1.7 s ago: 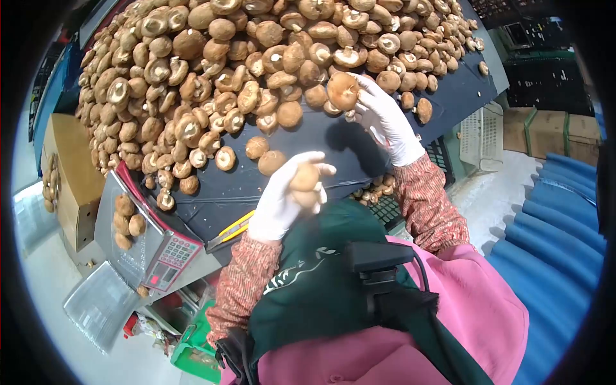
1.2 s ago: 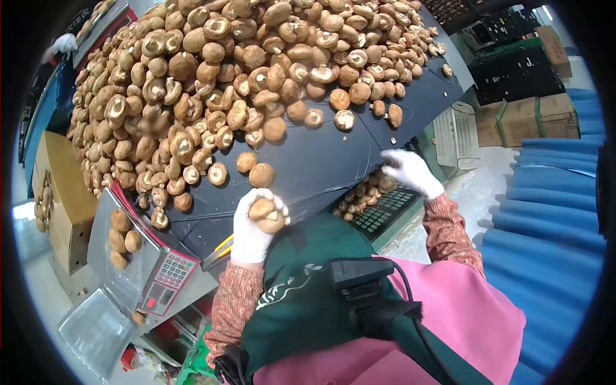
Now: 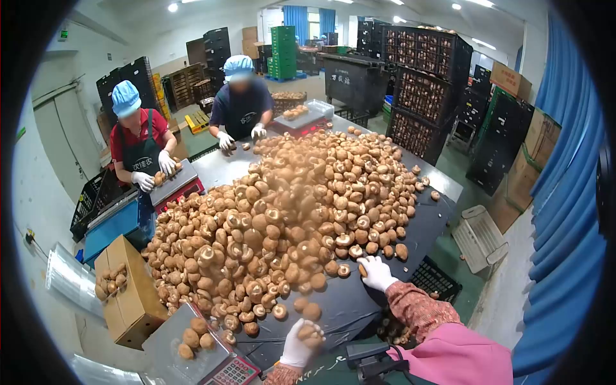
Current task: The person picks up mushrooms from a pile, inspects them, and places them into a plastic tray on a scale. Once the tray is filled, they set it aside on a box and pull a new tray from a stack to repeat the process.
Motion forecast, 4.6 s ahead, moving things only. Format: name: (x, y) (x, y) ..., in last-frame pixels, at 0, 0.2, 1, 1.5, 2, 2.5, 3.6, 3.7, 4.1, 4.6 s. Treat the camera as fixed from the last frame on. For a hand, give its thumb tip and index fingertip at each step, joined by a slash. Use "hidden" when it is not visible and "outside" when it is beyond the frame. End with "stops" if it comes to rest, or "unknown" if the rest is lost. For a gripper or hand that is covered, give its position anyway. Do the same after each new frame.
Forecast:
pair of brown mushrooms: (310, 335) (304, 334) (311, 334) (310, 329) (325, 307) (338, 306) (335, 308) (335, 308) (318, 317) (214, 363)
brown mushroom: hidden hidden (384, 239) (380, 235) (352, 259) hidden hidden hidden hidden hidden
brown mushroom with pale stem: hidden hidden hidden hidden hidden (378, 232) (374, 238) (374, 240) (340, 262) (254, 320)
left hand: (299, 321)/(310, 325) (294, 320)/(304, 324) (302, 322)/(312, 318) (299, 317)/(310, 315) (325, 297)/(328, 292) (333, 292)/(344, 298) (330, 294)/(342, 302) (329, 294)/(342, 301) (310, 305)/(324, 306) (210, 362)/(207, 354)
right hand: (364, 276)/(360, 260) (363, 277)/(357, 262) (399, 265)/(403, 256) (373, 236)/(380, 231) (361, 264)/(359, 253) (367, 276)/(356, 270) (384, 235)/(374, 239) (386, 236)/(371, 239) (358, 256)/(339, 256) (271, 323)/(259, 300)

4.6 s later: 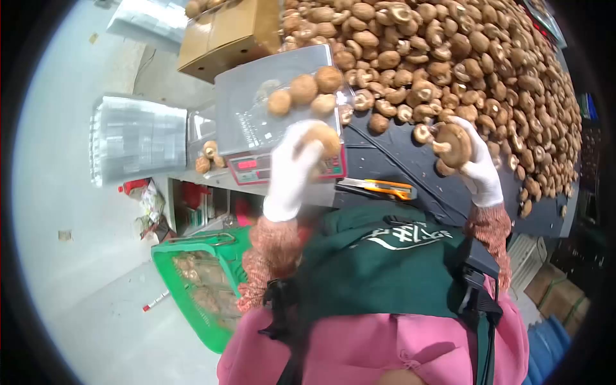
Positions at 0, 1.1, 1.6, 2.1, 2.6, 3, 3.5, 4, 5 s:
pair of brown mushrooms: (320, 146) (285, 118) stops
large mushroom with cracked cap: hidden hidden (466, 114) (488, 144) (464, 143) (469, 156) (390, 121) (244, 100) (256, 106)
left hand: (320, 143)/(319, 128) (283, 123)/(263, 99) (299, 121)/(278, 95) (483, 149)/(475, 128) (455, 137)/(477, 145) (458, 133)/(473, 147) (366, 116)/(386, 106) (252, 109)/(234, 97) (231, 153)/(227, 143)
right hand: (460, 166)/(445, 116) (505, 213)/(510, 208) (460, 121)/(475, 105) (488, 163)/(506, 130) (489, 163)/(499, 138) (482, 162)/(485, 141) (480, 154)/(476, 138) (472, 159)/(469, 144) (484, 163)/(483, 154)

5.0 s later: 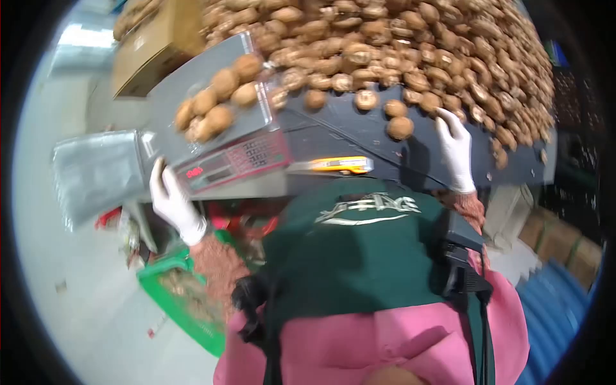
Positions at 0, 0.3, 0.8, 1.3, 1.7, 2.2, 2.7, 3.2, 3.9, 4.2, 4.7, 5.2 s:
round brown mushroom: hidden (433, 103) (431, 103) (401, 132) (378, 127) (392, 127) (396, 131) (366, 112) (260, 124) (132, 192) (208, 106) (217, 106)
left hand: (167, 170)/(163, 160) (259, 143)/(261, 126) (341, 153)/(345, 139) (394, 137)/(393, 112) (354, 115)/(383, 121) (385, 132)/(386, 111) (399, 149)/(388, 111) (342, 107)/(372, 101) (247, 141)/(250, 111) (135, 201)/(126, 192) (217, 124)/(189, 105) (172, 163)/(154, 156)
right hand: (440, 120)/(437, 110) (437, 130)/(436, 123) (429, 104)/(436, 100) (426, 125)/(406, 125) (444, 124)/(427, 119) (423, 134)/(411, 125) (452, 108)/(456, 99) (470, 125)/(475, 113) (437, 169)/(440, 147) (429, 170)/(430, 147) (269, 149)/(251, 124) (258, 117)/(248, 100)

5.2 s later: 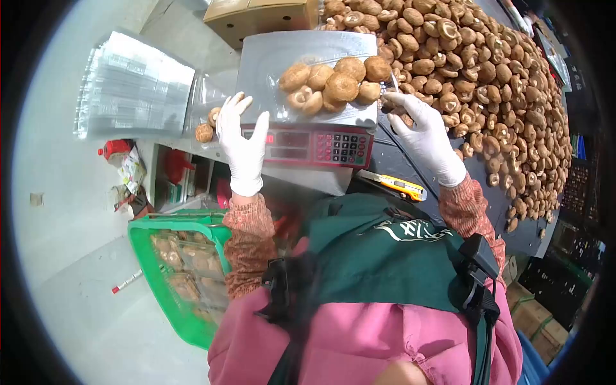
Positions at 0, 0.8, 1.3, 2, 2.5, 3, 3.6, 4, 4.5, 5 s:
small tan mushroom: (299, 97) (299, 97) (298, 104) (283, 106) (277, 108) (430, 183) hidden hidden hidden hidden
smooth brown mushroom: (455, 174) (455, 174) (455, 174) (455, 174) (455, 174) (455, 174) (456, 174) (472, 183) (456, 177) (419, 164)
left hand: (264, 116)/(249, 99) (315, 116)/(298, 107) (298, 117)/(284, 107) (276, 110)/(267, 95) (269, 113)/(262, 99) (379, 176)/(380, 149) (394, 179)/(399, 163) (388, 174)/(392, 163) (418, 184)/(416, 160) (429, 185)/(424, 146)
right hand: (389, 117)/(388, 98) (392, 107)/(391, 90) (397, 113)/(394, 96) (397, 118)/(395, 102) (351, 135)/(343, 120) (419, 188)/(426, 168) (448, 182)/(468, 172) (486, 191)/(471, 177) (458, 194)/(466, 160) (444, 191)/(450, 164)

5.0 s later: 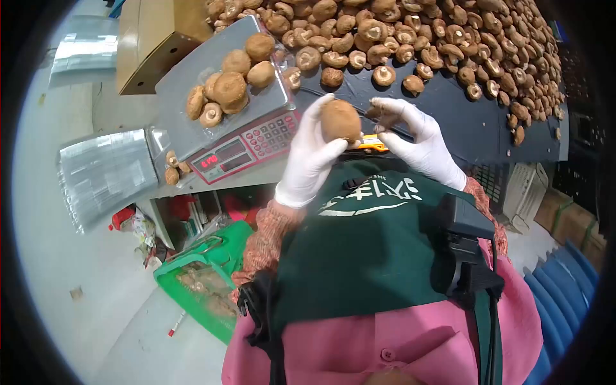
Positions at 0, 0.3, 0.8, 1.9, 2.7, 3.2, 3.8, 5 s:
smooth brown mushroom: (340, 121) (324, 126) (260, 148) (249, 147) (394, 125) hidden hidden hidden
light brown mushroom: hidden hidden hidden hidden hidden hidden (454, 53) (196, 139)
left hand: (351, 142)/(336, 98) (336, 148)/(305, 103) (273, 159)/(221, 143) (239, 152)/(240, 134) (319, 154)/(329, 138) (338, 148)/(342, 135) (371, 127)/(366, 108) (197, 143)/(182, 140)
right hand: (383, 138)/(375, 103) (357, 145)/(344, 117) (291, 153)/(271, 125) (281, 146)/(261, 128) (398, 139)/(397, 111) (449, 114)/(454, 98) (468, 61)/(456, 42) (203, 125)/(190, 121)

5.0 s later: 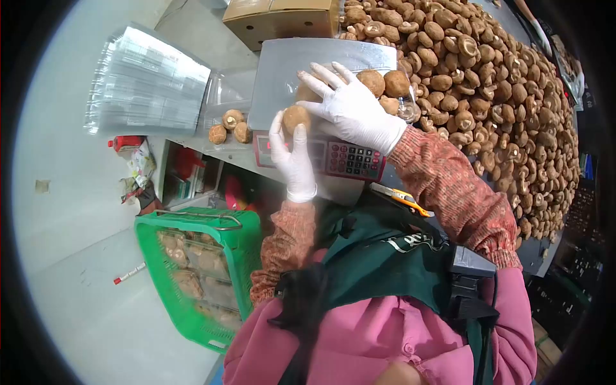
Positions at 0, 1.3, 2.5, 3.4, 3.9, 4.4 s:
light brown mushroom: (295, 120) (307, 111) hidden hidden hidden hidden
clear plastic tray: hidden hidden (127, 66) (283, 37) (420, 110) (464, 138)
left hand: (301, 126)/(280, 112) (288, 120)/(290, 113) (114, 80)/(101, 76) (244, 91)/(238, 76) (373, 127)/(379, 107) (468, 204)/(477, 192)
right hand: (321, 116)/(309, 103) (430, 103)/(424, 99) outside (515, 217)/(511, 208) (499, 250)/(497, 243) unknown

